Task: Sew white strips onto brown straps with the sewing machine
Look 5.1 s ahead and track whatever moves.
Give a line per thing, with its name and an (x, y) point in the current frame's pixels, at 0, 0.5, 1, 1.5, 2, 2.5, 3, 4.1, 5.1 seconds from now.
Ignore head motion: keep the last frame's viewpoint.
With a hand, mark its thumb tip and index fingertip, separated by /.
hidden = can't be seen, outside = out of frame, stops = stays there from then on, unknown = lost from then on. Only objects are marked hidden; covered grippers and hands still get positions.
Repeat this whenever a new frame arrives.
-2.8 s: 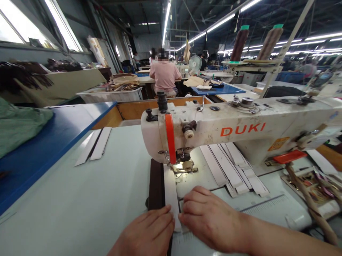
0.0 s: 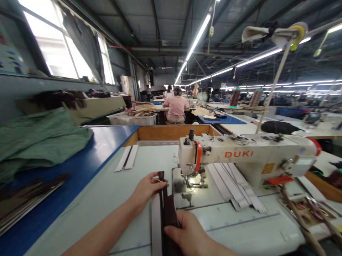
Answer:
brown strap with sewn white strip: (165, 217) (171, 205) (173, 213) (173, 213) (175, 227) (164, 223) (176, 224) (176, 206) (176, 205)
white strip: hidden hidden (233, 181) (251, 250) (167, 229) (170, 226) (182, 231) (184, 222) (185, 221)
left hand: (167, 181)/(164, 175) (172, 176)/(169, 170) (158, 190)/(158, 186) (177, 246)/(195, 231) (162, 211)/(171, 198) (163, 214)/(176, 200) (174, 214)/(186, 205) (177, 213)/(188, 201) (177, 214)/(188, 202)
right hand: (166, 234)/(157, 233) (218, 182)/(219, 178) (223, 175)/(223, 175) (245, 213)/(247, 223) (180, 241)/(174, 214) (177, 241)/(174, 227) (186, 234)/(182, 219) (184, 241)/(184, 229) (183, 238)/(184, 227)

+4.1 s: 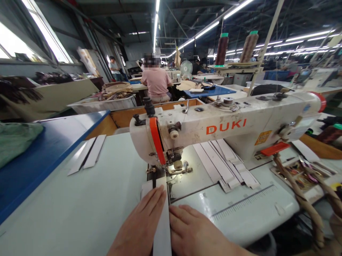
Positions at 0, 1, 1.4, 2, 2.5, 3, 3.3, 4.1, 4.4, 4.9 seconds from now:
brown strap with sewn white strip: (151, 206) (151, 205) (152, 210) (153, 243) (154, 239) (159, 222) (158, 218) (157, 212) stops
white strip: (163, 222) (163, 221) (164, 225) (166, 234) (165, 231) (169, 216) (168, 214) (170, 217) (169, 213) (170, 213)
left hand: (152, 214)/(168, 195) (153, 215)/(167, 196) (154, 213)/(167, 196) (154, 209)/(169, 193) (155, 211)/(168, 195) (161, 195)/(172, 183) (161, 192)/(171, 180) (164, 229)/(173, 211) outside outside
right hand: (163, 246)/(163, 229) (161, 244)/(162, 229) (164, 246)/(164, 233) (172, 221)/(174, 220) (167, 228)/(173, 226) (169, 209)/(174, 209) (168, 203)/(172, 204) (179, 214)/(171, 205) outside/(186, 255) outside

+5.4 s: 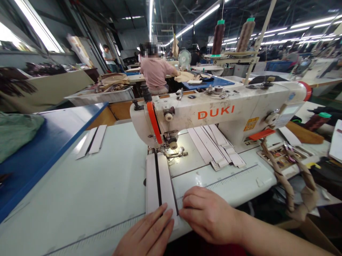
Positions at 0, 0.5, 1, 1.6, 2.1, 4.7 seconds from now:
brown strap with sewn white strip: (156, 186) (156, 186) (156, 187) (153, 185) (155, 191) (151, 158)
white strip: (166, 186) (166, 186) (166, 187) (164, 186) (166, 191) (160, 160)
left hand: (156, 240)/(174, 226) (159, 242)/(175, 227) (162, 241)/(176, 227) (162, 216)/(173, 204) (166, 182)/(166, 168) (155, 176)/(164, 175)
right hand: (188, 223)/(180, 218) (187, 223)/(180, 219) (190, 220)/(180, 220) (182, 223)/(178, 222) (179, 220)/(178, 221) (169, 176)/(171, 177)

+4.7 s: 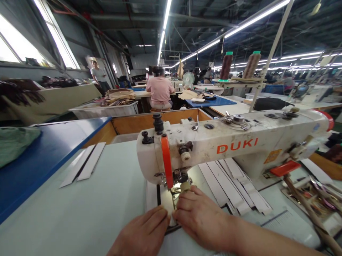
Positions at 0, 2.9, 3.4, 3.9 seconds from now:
brown strap with sewn white strip: (156, 199) (74, 173) stops
white strip: (167, 201) (84, 172) stops
left hand: (161, 230)/(171, 222) outside unknown

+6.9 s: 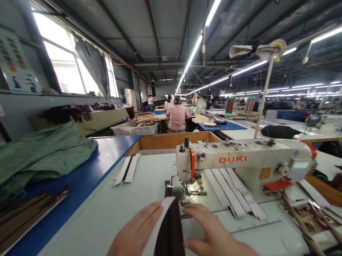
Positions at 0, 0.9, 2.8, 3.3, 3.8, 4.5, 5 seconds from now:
brown strap: (172, 231) (180, 242) (176, 232) (178, 227) (177, 229) (176, 242) (177, 237)
white strip: hidden (174, 249) (179, 238) (181, 232) (180, 234) (182, 245) (182, 240)
right hand: (189, 250)/(182, 215) outside/(174, 249) outside unknown

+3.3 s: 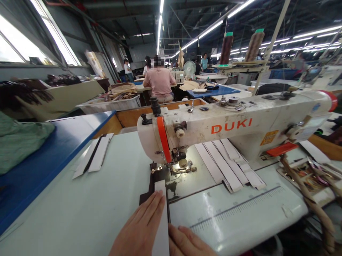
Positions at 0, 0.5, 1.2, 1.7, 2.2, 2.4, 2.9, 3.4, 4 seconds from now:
brown strap: (158, 219) (158, 221) (157, 236) (158, 229) (164, 213) (164, 212) (164, 212) (161, 206) (161, 210)
white strip: (162, 224) (162, 226) (164, 237) (164, 231) (171, 213) (170, 212) (171, 212) (174, 216) (173, 210)
left hand: (150, 225)/(167, 199) (151, 224)/(167, 200) (152, 214)/(167, 198) (157, 211)/(169, 197) (164, 191)/(177, 182) (164, 189)/(176, 180) (166, 188)/(177, 180) (169, 224)/(176, 203) outside

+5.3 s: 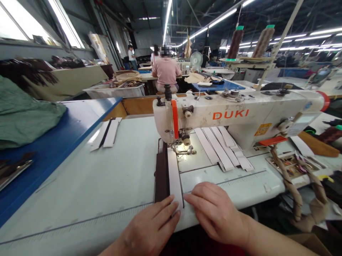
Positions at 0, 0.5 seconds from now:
right hand: (198, 209)/(184, 201) (189, 218)/(183, 216)

